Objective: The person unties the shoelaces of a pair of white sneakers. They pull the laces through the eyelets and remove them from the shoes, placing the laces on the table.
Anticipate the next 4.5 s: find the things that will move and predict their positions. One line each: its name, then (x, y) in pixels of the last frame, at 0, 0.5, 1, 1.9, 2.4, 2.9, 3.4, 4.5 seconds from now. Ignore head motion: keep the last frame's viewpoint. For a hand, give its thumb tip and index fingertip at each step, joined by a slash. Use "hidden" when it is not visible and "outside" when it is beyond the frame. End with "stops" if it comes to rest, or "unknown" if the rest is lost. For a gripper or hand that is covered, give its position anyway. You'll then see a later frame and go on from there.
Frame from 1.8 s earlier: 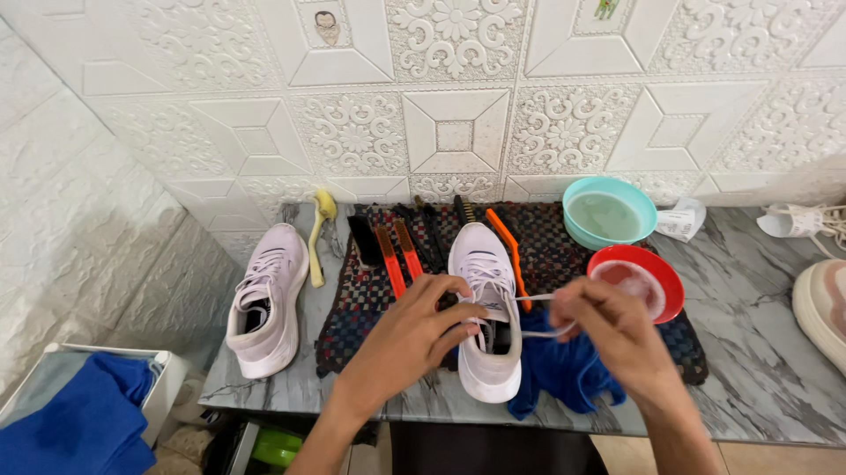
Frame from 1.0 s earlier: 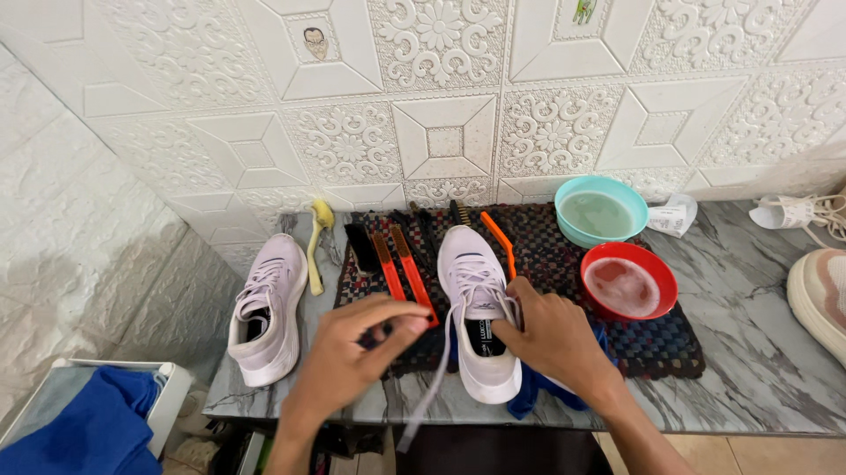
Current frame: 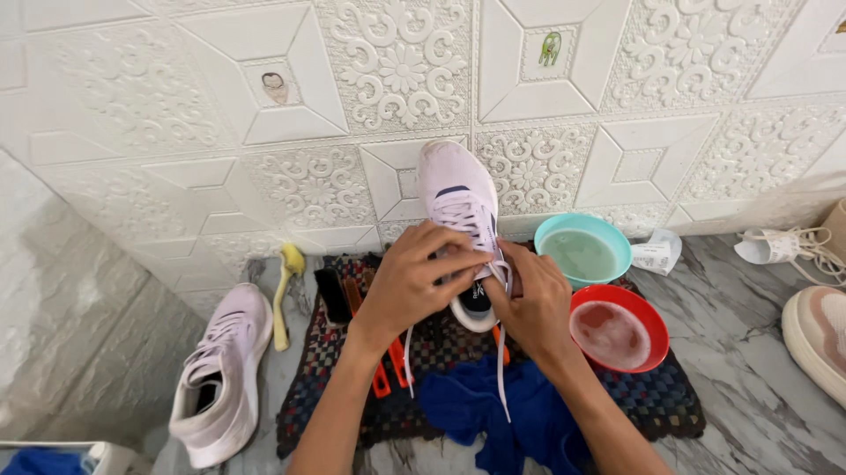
pale lilac sneaker: (463, 227) (453, 229) (455, 231) (511, 213) (470, 230) (459, 240) (461, 238) (464, 245)
pale lilac shoelace: (468, 231) (465, 239) (463, 251) (496, 247) (473, 236) (458, 250) (460, 245) (455, 262)
left hand: (482, 265)/(488, 260) (505, 290)/(476, 275) (488, 297)/(476, 275) (450, 290)/(447, 298) (498, 281)/(488, 270) (461, 297)/(469, 307) (460, 287)/(468, 295) (435, 309)/(443, 310)
right hand: (491, 267)/(495, 244) (499, 273)/(495, 246) (487, 274)/(500, 249) (542, 254)/(550, 228) (491, 270)/(507, 243) (506, 273)/(500, 249) (509, 264)/(497, 241) (515, 264)/(504, 260)

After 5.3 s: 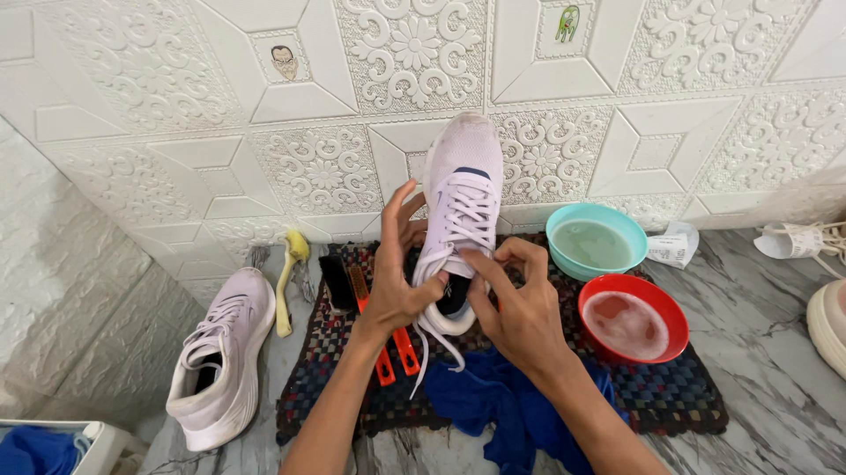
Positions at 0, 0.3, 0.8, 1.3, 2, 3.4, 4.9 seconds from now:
pale lilac sneaker: (461, 222) (471, 233) (456, 338) (472, 304) (458, 212) (471, 215) (468, 241)
pale lilac shoelace: (463, 232) (470, 238) (435, 304) (464, 264) (443, 225) (478, 222) (460, 268)
left hand: (450, 282)/(409, 184) (450, 281)/(413, 189) (418, 235)/(425, 230) (457, 291)/(444, 283) (407, 228)/(410, 223) (492, 252)/(503, 243) (472, 233)/(479, 232)
right hand: (486, 272)/(468, 257) (455, 300)/(472, 296) (473, 293)/(468, 302) (478, 274)/(476, 271) (436, 331)/(460, 334) (500, 262)/(508, 237) (501, 274)/(500, 253)

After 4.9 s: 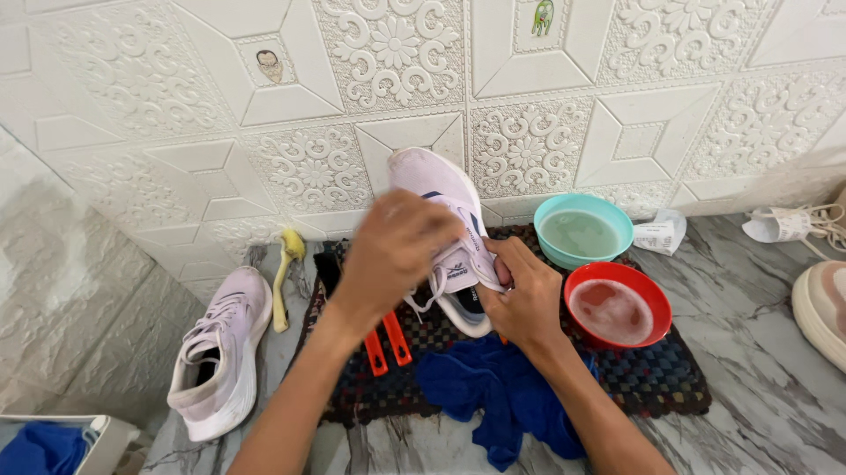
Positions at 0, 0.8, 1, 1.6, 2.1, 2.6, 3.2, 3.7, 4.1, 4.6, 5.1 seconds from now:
pale lilac sneaker: (451, 237) (436, 240) (446, 259) (463, 219) (441, 246) (452, 231) (463, 234) (465, 231) (459, 234) (446, 245) (457, 241)
pale lilac shoelace: (440, 264) (429, 298) (434, 293) (462, 240) (429, 264) (440, 249) (446, 246) (469, 242) (464, 245) (451, 255) (456, 260)
left hand: (450, 229)/(458, 229) (475, 258)/(466, 265) (468, 212)/(483, 217) (460, 259)/(463, 255) (426, 286)/(394, 289) (391, 239)/(403, 254) (369, 225)/(352, 267) (458, 257)/(461, 250) (470, 265)/(457, 258) (447, 274)/(423, 293) (444, 285)/(441, 270)
right hand: (484, 268)/(481, 248) (478, 276)/(472, 261) (479, 280)/(470, 262) (503, 259)/(505, 236) (499, 271)/(490, 249) (510, 266)/(501, 243) (517, 268)/(508, 246) (516, 266)/(511, 243) (514, 271)/(504, 243) (502, 271)/(484, 251) (512, 270)/(499, 253)

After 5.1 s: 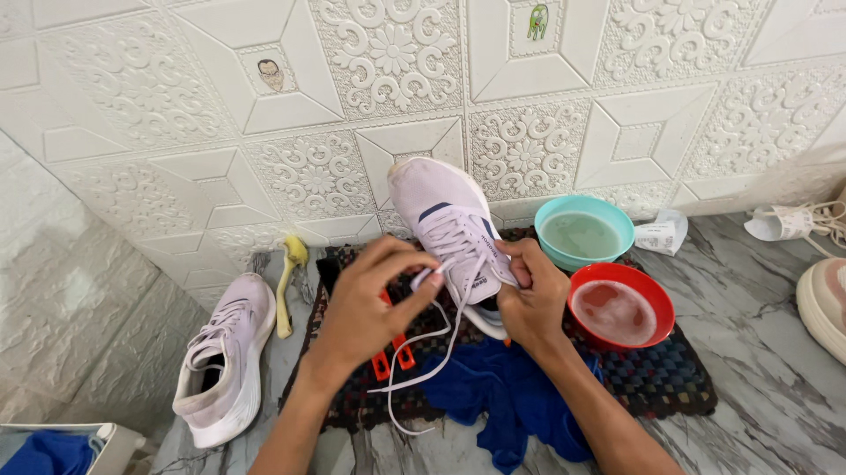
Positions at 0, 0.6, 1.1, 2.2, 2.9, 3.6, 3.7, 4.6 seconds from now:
pale lilac sneaker: (456, 241) (478, 226) (475, 225) (460, 242) (462, 224) (453, 237) (452, 238) (456, 231)
pale lilac shoelace: (455, 259) (457, 250) (457, 254) (449, 259) (463, 225) (455, 240) (456, 240) (462, 226)
left hand: (444, 283)/(440, 269) (405, 287)/(409, 297) (404, 267)/(405, 273) (399, 275)/(389, 282) (464, 250)/(461, 243) (434, 255)/(443, 263) (434, 255)/(442, 266) (481, 254)/(475, 252)
right hand: (511, 270)/(498, 252) (519, 252)/(518, 234) (533, 256)/(522, 238) (521, 264)/(505, 247) (504, 249)/(497, 231) (497, 253)/(492, 232) (497, 251)/(488, 232) (503, 251)/(500, 229)

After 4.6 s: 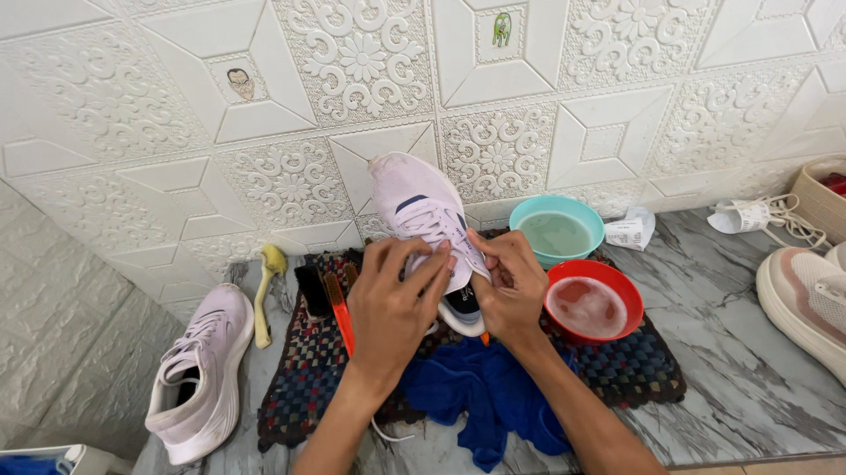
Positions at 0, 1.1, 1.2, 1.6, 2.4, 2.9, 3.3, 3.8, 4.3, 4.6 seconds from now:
pale lilac sneaker: (428, 235) (428, 240) (428, 243) (433, 241) (433, 232) (428, 236) (438, 239) (464, 245) (444, 241) (431, 250)
pale lilac shoelace: (431, 230) (440, 233) (441, 234) (434, 238) (429, 232) (409, 245) (421, 239) (424, 253) (408, 245) (399, 256)
left hand: (451, 256)/(445, 255) (456, 262)/(449, 265) (458, 274)/(446, 283) (428, 261)/(420, 249) (438, 276)/(396, 214) (377, 245)/(374, 234) (394, 248)/(394, 238) (415, 265)/(418, 251) (397, 261)/(403, 249) (376, 254)/(382, 246)
right hand: (474, 253)/(470, 231) (463, 255)/(460, 239) (465, 252)/(463, 242) (468, 257)/(461, 246) (473, 256)/(445, 235) (411, 306)/(438, 296) (421, 279)/(432, 241) (422, 254)/(428, 245) (413, 251)/(421, 255) (410, 319)/(419, 325)

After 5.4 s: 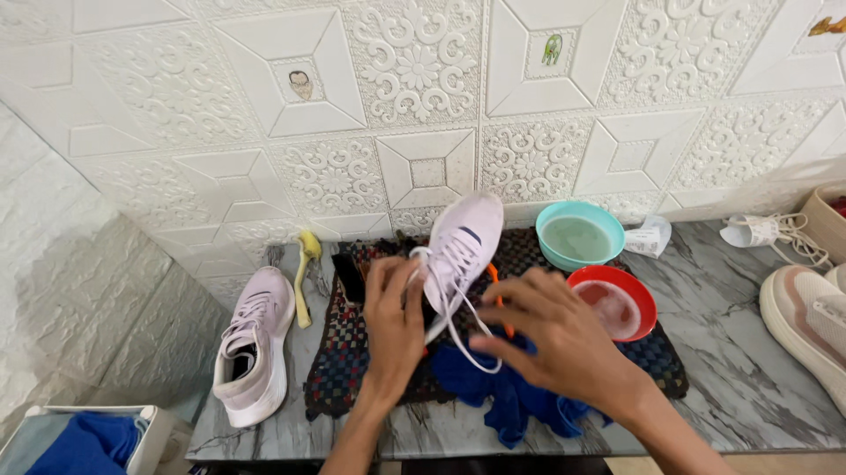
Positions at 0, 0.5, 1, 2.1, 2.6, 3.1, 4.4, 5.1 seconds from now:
pale lilac sneaker: (456, 261) (464, 258) (464, 248) (383, 252) (444, 267) (433, 271) (431, 275) (435, 288)
pale lilac shoelace: (452, 288) (449, 264) (457, 279) (443, 266) (464, 271) (434, 260) (433, 265) (443, 274)
left hand: (418, 276)/(423, 262) (410, 270)/(416, 258) (422, 274)/(423, 255) (358, 256)/(350, 245) (415, 309)/(444, 262) (452, 289)/(434, 271) (443, 279)/(428, 296) (453, 289)/(448, 281)
right hand: (473, 344)/(479, 315) (434, 342)/(447, 338) (447, 312)/(458, 254) (668, 308)/(673, 351) (453, 307)/(479, 281) (470, 287)/(467, 281) (470, 279)/(483, 296) (469, 292)/(488, 319)

